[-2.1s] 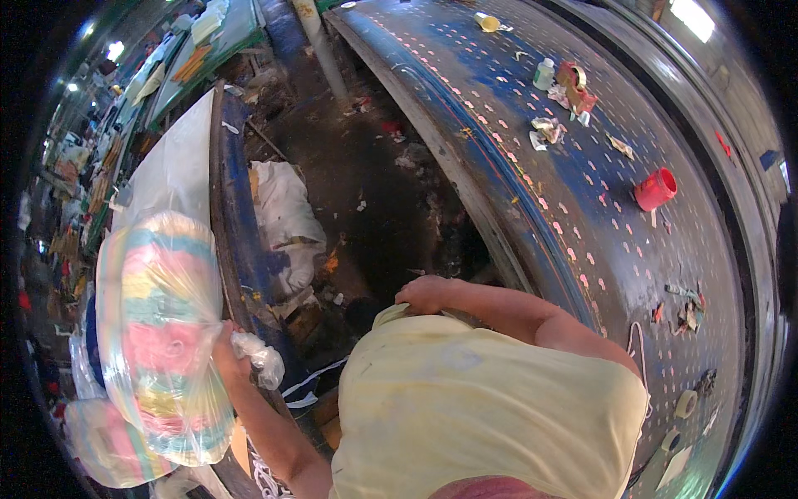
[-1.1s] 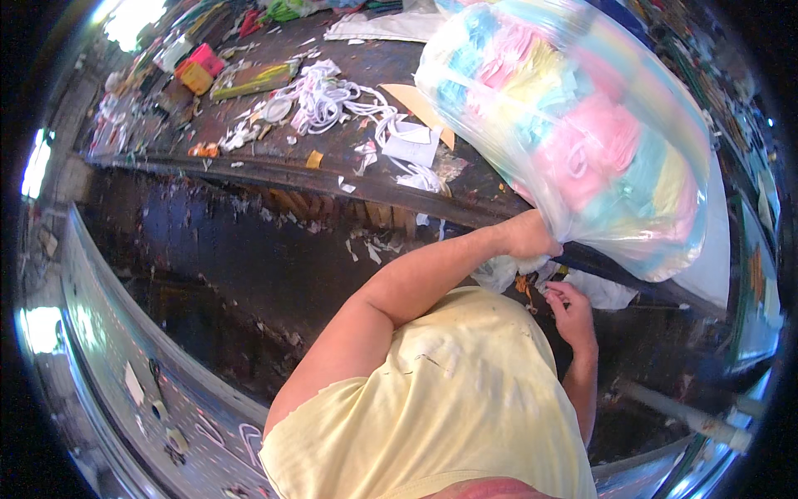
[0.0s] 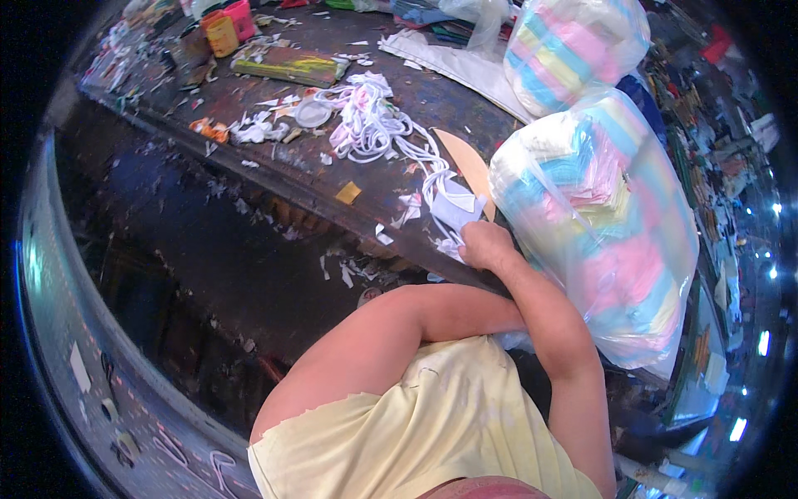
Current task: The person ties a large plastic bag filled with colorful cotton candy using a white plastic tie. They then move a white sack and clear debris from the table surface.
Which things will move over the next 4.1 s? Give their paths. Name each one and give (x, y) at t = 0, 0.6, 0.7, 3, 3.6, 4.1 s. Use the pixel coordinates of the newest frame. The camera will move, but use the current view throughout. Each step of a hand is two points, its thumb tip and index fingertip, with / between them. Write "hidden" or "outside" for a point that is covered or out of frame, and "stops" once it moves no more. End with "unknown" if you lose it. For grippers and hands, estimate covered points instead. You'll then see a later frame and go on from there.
large clear plastic bag of pastel striped bundles: (601, 227) (586, 218) (582, 210) (599, 230) (608, 228) (621, 221)
tangled white cord: (377, 122) (376, 109) (363, 106) (389, 137) (476, 184) (468, 187)
left hand: (565, 338)/(578, 329) (558, 351)/(568, 346) (561, 347)/(573, 343) (555, 338)/(562, 324) (549, 325)/(545, 318) (536, 327)/(546, 310)
right hand: (460, 248)/(473, 244) outside (516, 22)/(519, 17) (747, 228)/(748, 226) (669, 254)/(684, 228) (550, 102)/(552, 90)

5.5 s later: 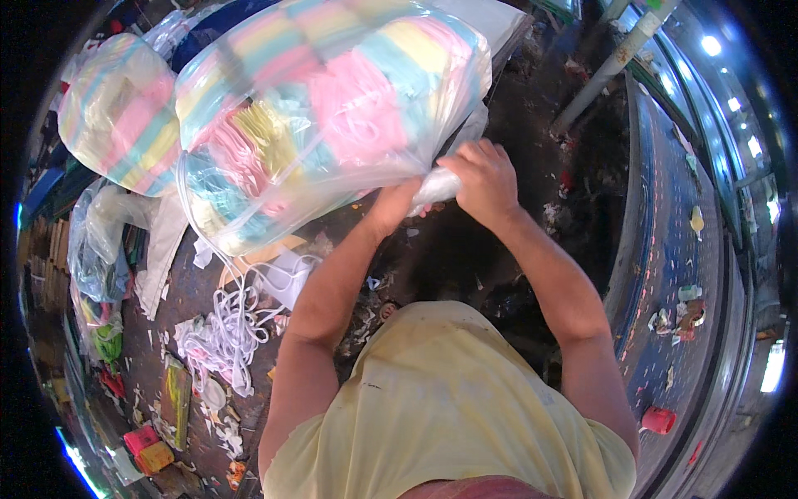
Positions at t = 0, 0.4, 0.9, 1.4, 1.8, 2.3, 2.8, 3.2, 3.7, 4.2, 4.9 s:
large clear plastic bag of pastel striped bundles: (327, 112) (326, 109) (328, 108) (335, 108) (346, 95) (392, 69) (385, 75) (372, 78) (338, 100) (321, 112) (328, 113)
pale pink tie strip: (534, 493) (534, 493) (534, 493) (534, 493) (534, 493) (534, 493) (533, 485) (532, 482) (534, 483) (653, 310) (478, 217)
left hand: (422, 174)/(434, 182) (428, 170)/(433, 171) (421, 166)/(428, 172) (397, 143)/(415, 150) (387, 141)/(393, 143) (375, 130)/(378, 139) (381, 125)/(381, 134) (380, 125)/(380, 134) (373, 142)/(377, 148) (405, 172)/(409, 168) (405, 182)/(397, 171)
right hand: (458, 175)/(446, 166) (404, 148)/(389, 138) (409, 210)/(421, 180) (399, 209)/(420, 177) (403, 225)/(415, 196) (547, 408)/(558, 399) outside outside outside (632, 289)/(624, 285) (420, 169)/(421, 171)

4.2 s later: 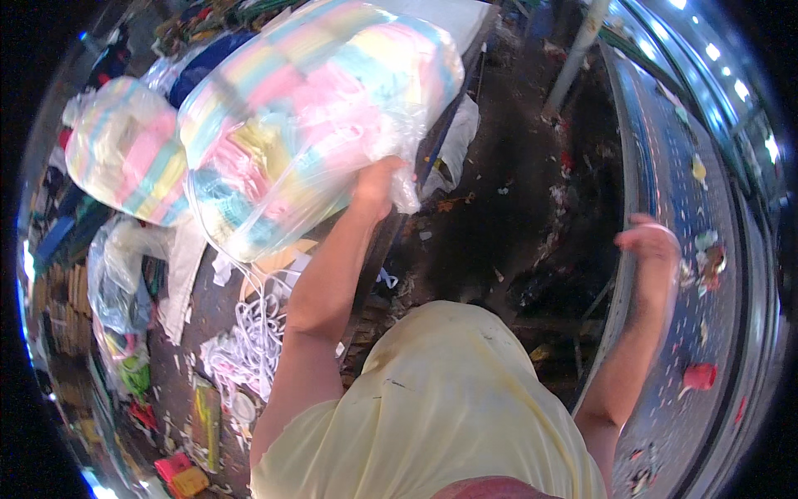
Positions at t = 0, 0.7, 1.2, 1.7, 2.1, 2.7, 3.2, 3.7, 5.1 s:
large clear plastic bag of pastel striped bundles: (318, 119) (325, 119) (344, 121) (347, 125) (352, 140) stops
pale pink tie strip: (671, 256) (475, 175) (465, 149) (437, 147) (433, 151) (449, 188) (425, 158) (443, 160) (427, 182)
left hand: (402, 161)/(406, 158) (404, 170)/(395, 162) (417, 158)/(403, 154) (416, 167)/(405, 158) (416, 169)/(408, 166) stops
right hand: (642, 231)/(633, 230) (415, 155)/(417, 157) (403, 151)/(404, 157) (425, 137)/(426, 144) (447, 153)/(443, 162) (430, 175)/(433, 182) (424, 159)/(426, 163) (427, 147)/(424, 152) (435, 196)/(434, 201)

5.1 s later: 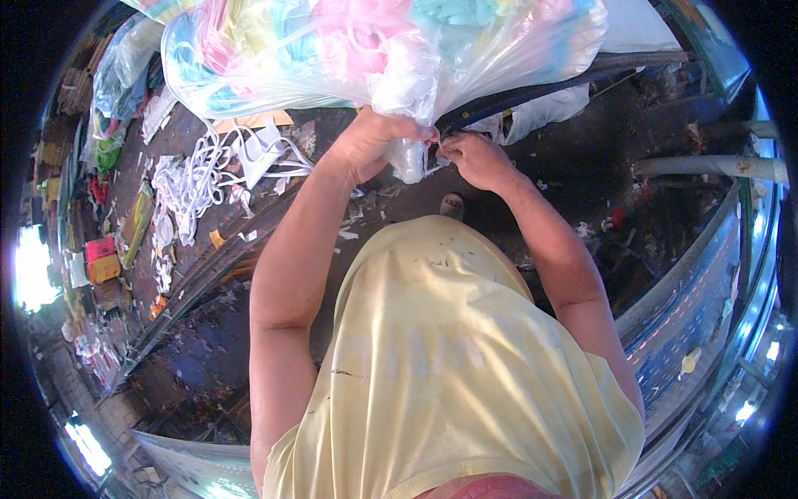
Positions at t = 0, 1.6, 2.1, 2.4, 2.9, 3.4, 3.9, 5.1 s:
large clear plastic bag of pastel striped bundles: (380, 50) (378, 20) outside outside outside outside (373, 15) (373, 19)
pale pink tie strip: (435, 142) hidden hidden hidden hidden hidden (333, 147) hidden
left hand: (427, 133)/(431, 112) (431, 140)/(432, 110) (421, 138)/(424, 116) (397, 157)/(386, 133) (367, 152)/(366, 142) (364, 140)/(354, 125) (311, 143)/(321, 145) (390, 103)/(382, 88)
right hand: (447, 153)/(443, 156) (420, 122)/(417, 111) (422, 152)/(414, 148) (416, 159)/(404, 159) (422, 139)/(405, 135) (422, 129)/(406, 122) (447, 136)/(433, 120) (397, 107)/(403, 97)

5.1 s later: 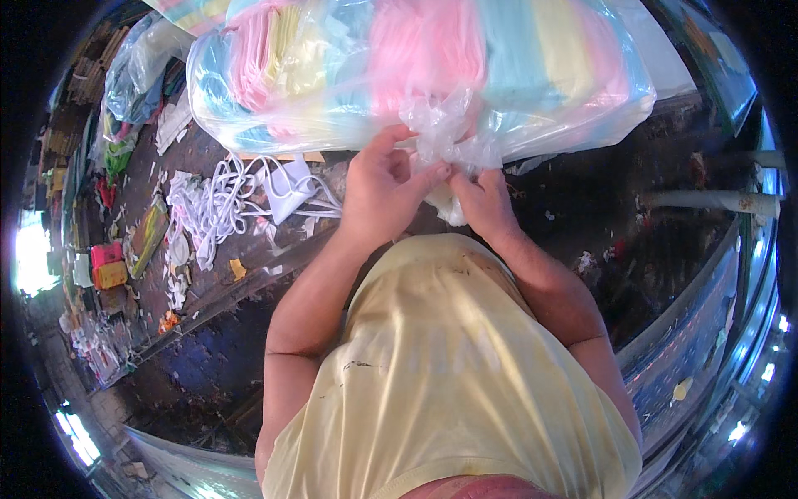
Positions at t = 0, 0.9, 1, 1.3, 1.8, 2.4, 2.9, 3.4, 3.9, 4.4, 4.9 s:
large clear plastic bag of pastel striped bundles: (421, 69) (403, 63) (405, 59) (410, 52) (403, 45) (436, 25) (433, 19) (398, 12) (371, 11) (430, 0) (485, 17)
pale pink tie strip: hidden (434, 189) (456, 175) (472, 165) (480, 158) (471, 170) (474, 166) (570, 188) (413, 169) (483, 160) (518, 157)
left hand: (435, 166)/(427, 149) (418, 212)/(433, 219) (436, 194)/(456, 192) (457, 173)/(466, 160) (474, 172)/(477, 152) (463, 171)/(471, 167) (461, 166)/(465, 167) (474, 170)/(472, 161) (491, 165)/(480, 144) (475, 169)/(476, 161) (463, 159)/(412, 145)
right hand: (438, 166)/(442, 152) (448, 157)/(442, 167) (449, 162)/(445, 174) (472, 181)/(468, 192) (486, 160)/(492, 159) (491, 181)/(502, 176) (486, 178)/(488, 171) (634, 225)/(610, 226) (385, 160)/(363, 220) (474, 202)/(482, 181) (599, 175)/(598, 167)

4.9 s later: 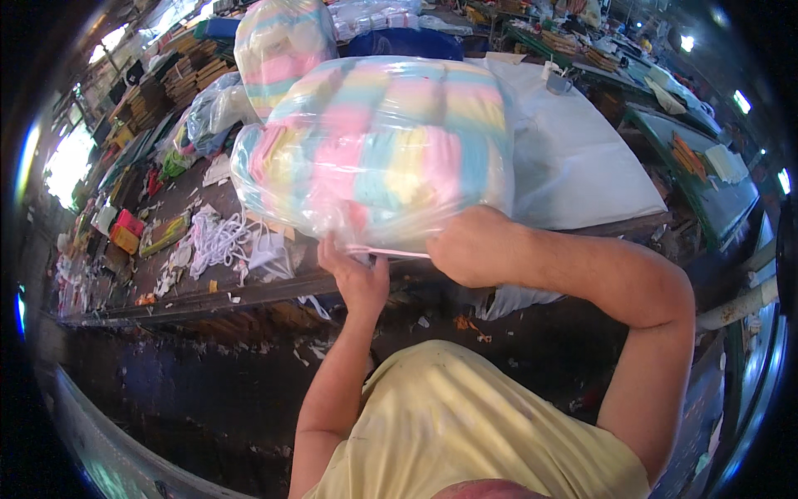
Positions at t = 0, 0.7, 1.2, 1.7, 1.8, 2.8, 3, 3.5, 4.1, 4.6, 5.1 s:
large clear plastic bag of pastel striped bundles: (377, 152) (425, 154) (385, 154) (363, 156) (360, 157) (400, 185) (394, 187) (380, 194) (373, 193) (368, 192) (358, 181)
pale pink tie strip: (393, 253) (412, 295) (402, 272) (356, 278) (356, 280) (415, 297) (412, 289) (364, 286) (325, 321) (382, 322) hidden
left hand: (368, 258)/(328, 236) (343, 277)/(313, 249) (354, 270)/(347, 249) (370, 261)/(351, 246) (367, 262)/(351, 246) (366, 286)/(352, 280) (371, 283)/(356, 284) (381, 294)/(372, 288) (358, 281)/(373, 271) (337, 271)/(348, 261) (296, 177)/(291, 176)
right hand: (452, 265)/(458, 262) (482, 329)/(490, 324) (446, 267)/(450, 264) (334, 308)/(346, 311) (337, 308)/(348, 310) (450, 331)/(458, 327) (429, 311)/(437, 307) (347, 320)/(346, 314) (334, 329)/(330, 324) (411, 330)/(403, 324) (391, 289)/(379, 285)

